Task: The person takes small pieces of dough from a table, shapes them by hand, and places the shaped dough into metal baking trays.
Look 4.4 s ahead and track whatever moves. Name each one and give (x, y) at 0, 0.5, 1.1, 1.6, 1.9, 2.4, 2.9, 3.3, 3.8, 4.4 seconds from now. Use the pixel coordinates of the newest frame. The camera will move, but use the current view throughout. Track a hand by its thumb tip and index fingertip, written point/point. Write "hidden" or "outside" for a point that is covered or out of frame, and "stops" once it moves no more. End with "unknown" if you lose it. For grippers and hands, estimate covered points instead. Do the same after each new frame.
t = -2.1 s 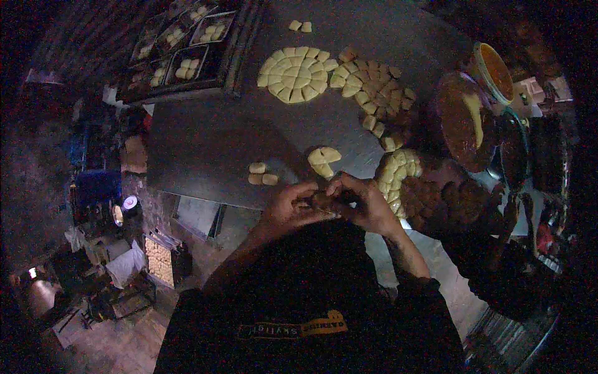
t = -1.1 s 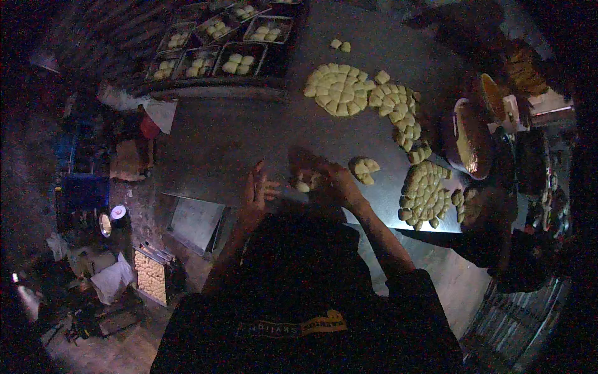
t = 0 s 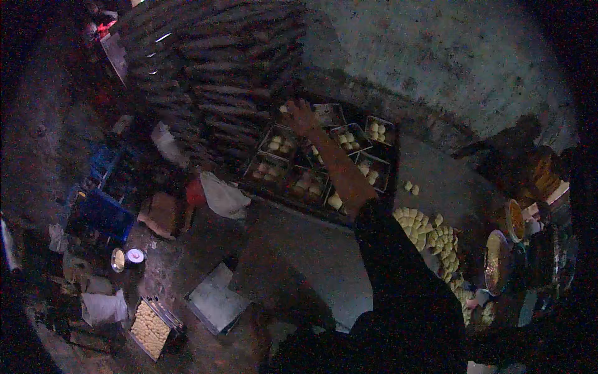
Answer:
bunch of shaped dough rolls: (286, 110) (318, 117) stops
small dough piece: (292, 108) (311, 120) hidden hidden hidden hidden hidden hidden hidden hidden
small dough piece: hidden hidden (423, 299) (445, 324) (462, 340) (477, 339) (518, 272) (520, 270) (491, 292) (421, 306)
left hand: (254, 312)/(257, 305) (276, 297)/(278, 287) (414, 301)/(421, 294) (436, 323)/(438, 317) (454, 351)/(464, 343) (474, 350)/(485, 318) (439, 313)/(434, 293) (430, 306)/(422, 289) (441, 312)/(443, 304) (410, 312)/(413, 297)
right hand: (286, 115)/(290, 99) (426, 227)/(425, 220) (409, 307)/(419, 296) (437, 330)/(446, 323) (454, 341)/(458, 334) (473, 340)/(469, 336) (512, 266)/(512, 266) (512, 266)/(513, 265) (493, 293)/(487, 282) (418, 315)/(424, 297)

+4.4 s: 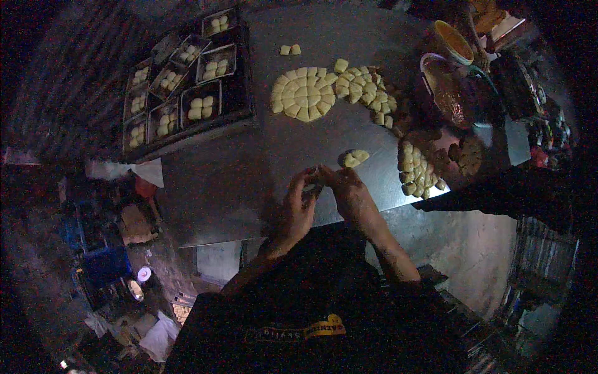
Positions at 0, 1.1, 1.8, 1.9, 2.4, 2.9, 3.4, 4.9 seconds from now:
small dough piece: (317, 180) (386, 181) (344, 189) (335, 182) (319, 171) (304, 165) stops
small dough piece: (361, 155) (361, 155) (361, 155) (361, 155) (361, 155) (355, 150) (383, 137) (428, 84)
left hand: (317, 190)/(310, 173) (366, 177)/(367, 177) (328, 178)/(333, 175) (322, 173)/(323, 165) (311, 196)/(304, 175) (345, 178)/(342, 161) (375, 148)/(374, 144) (348, 144)/(331, 127)
right hand: (331, 190)/(321, 168) (388, 191)/(384, 179) (360, 211)/(346, 198) (342, 200)/(328, 187) (326, 167)/(321, 155) (359, 155)/(356, 143) (381, 158)/(386, 144) (424, 83)/(419, 77)

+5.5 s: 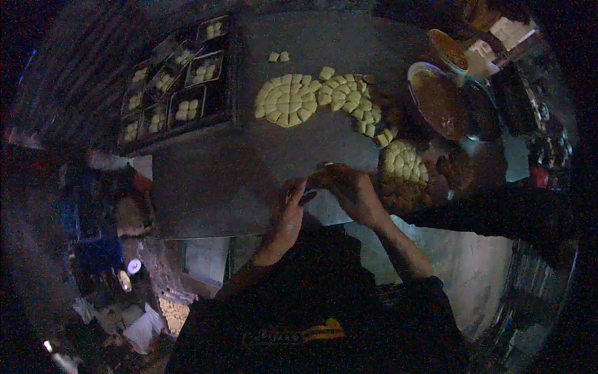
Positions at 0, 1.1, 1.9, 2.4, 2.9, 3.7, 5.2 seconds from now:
small dough piece: (318, 180) (311, 167) (313, 182) (273, 171) (278, 158) hidden (272, 160)
small dough piece: (328, 165) (328, 165) (328, 165) (328, 165) (328, 165) (312, 147) (464, 78)
left hand: (305, 201)/(305, 184) (290, 179)/(286, 169) (310, 202)/(303, 185) (265, 167)/(261, 157) (235, 177)/(234, 166) (302, 149)/(307, 140) (333, 129)/(315, 112)
right hand: (327, 192)/(325, 175) (316, 172)/(314, 157) (326, 189)/(317, 180) (286, 171)/(277, 162) (291, 155)/(286, 144) (316, 163)/(319, 142) (464, 91)/(463, 83)

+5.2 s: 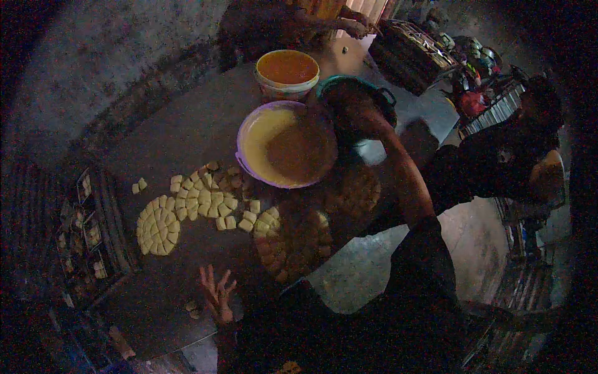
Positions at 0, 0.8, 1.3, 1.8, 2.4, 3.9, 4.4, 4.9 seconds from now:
small dough piece: (348, 105) (215, 304) (169, 333) (174, 348) (198, 331) (192, 306) stops
small dough piece: hidden hidden hidden hidden hidden hidden (240, 261) (221, 309)
left hand: (217, 285)/(202, 266) (203, 303)/(209, 291) (177, 328)/(173, 316) (180, 346)/(177, 339) (212, 335)/(208, 316) (200, 316)/(178, 292) (199, 313)/(190, 295) (228, 315)/(223, 299)
right hand: (353, 120)/(348, 111) (223, 280)/(225, 274) (195, 340)/(174, 325) (196, 347)/(189, 337) (224, 336)/(212, 323) (240, 234)/(236, 221) (242, 266)/(243, 252) (228, 312)/(225, 298)

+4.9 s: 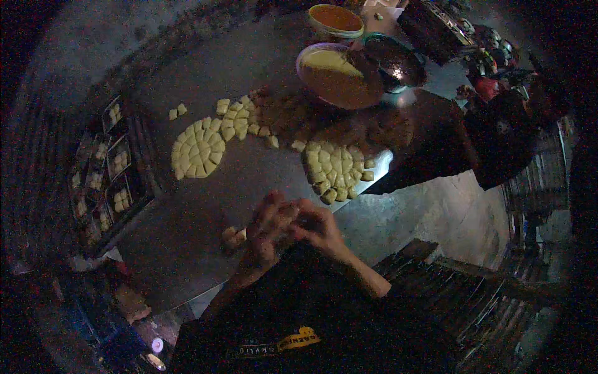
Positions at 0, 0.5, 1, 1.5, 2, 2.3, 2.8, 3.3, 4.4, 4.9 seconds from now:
small dough piece: (229, 233) (229, 233) (229, 233) (229, 233) (229, 233) (229, 233) (229, 233) (229, 233) (229, 233) (230, 220)
small dough piece: (286, 224) (305, 241) (330, 92) (318, 93) (224, 205) (233, 225) (251, 221) (269, 198) (236, 208) (236, 215)
left hand: (295, 227)/(293, 211) (335, 241)/(321, 191) (286, 214)/(238, 187) (269, 208)/(265, 190) (228, 217)/(231, 207) (231, 222)/(229, 212) (265, 226)/(259, 216) (251, 203)/(261, 201) (225, 234)/(210, 212) (239, 232)/(221, 207)
right hand: (289, 229)/(287, 215) (314, 242)/(301, 242) (330, 95)/(317, 89) (315, 96)/(310, 89) (243, 204)/(235, 191) (259, 221)/(238, 207) (274, 219)/(267, 211) (278, 204)/(269, 195) (246, 212)/(238, 204) (238, 220)/(230, 210)

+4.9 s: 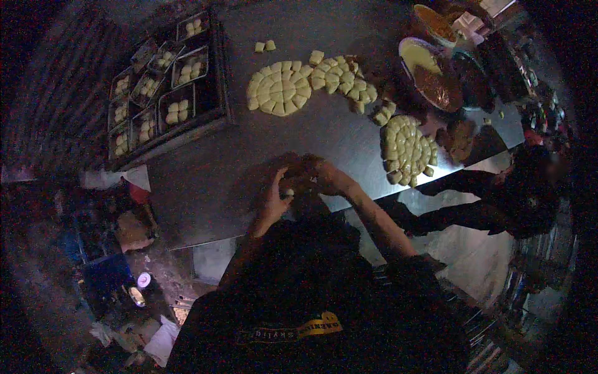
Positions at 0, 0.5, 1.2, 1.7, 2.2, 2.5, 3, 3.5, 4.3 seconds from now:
small dough piece: (292, 181) (283, 184) (154, 59) (134, 54) hidden hidden hidden hidden hidden
small dough piece: (290, 192) (287, 192) (157, 66) (137, 58) hidden hidden hidden hidden hidden
small dough piece: (303, 190) (296, 188) (163, 60) (143, 53) hidden hidden hidden hidden hidden
small dough piece: (305, 179) (291, 179) (160, 55) (139, 50) hidden hidden hidden hidden hidden
large tray of empty baking tins: hidden hidden hidden hidden (475, 349) (475, 349) (475, 349) (485, 335) (482, 352)
left hand: (293, 196)/(285, 167) (269, 193)/(248, 168) (207, 207)/(206, 204) (210, 187)/(216, 184) (311, 184)/(312, 183) (391, 233)/(391, 232) (460, 297)/(455, 291) (464, 300)/(466, 296) (454, 290)/(452, 290)
right hand: (300, 184)/(294, 172) (295, 193)/(287, 178) (161, 60)/(154, 52) (252, 49)/(251, 43) (367, 265)/(367, 266) (345, 266)/(348, 265) (358, 283)/(358, 280) (366, 288)/(362, 287) (385, 320)/(381, 318)

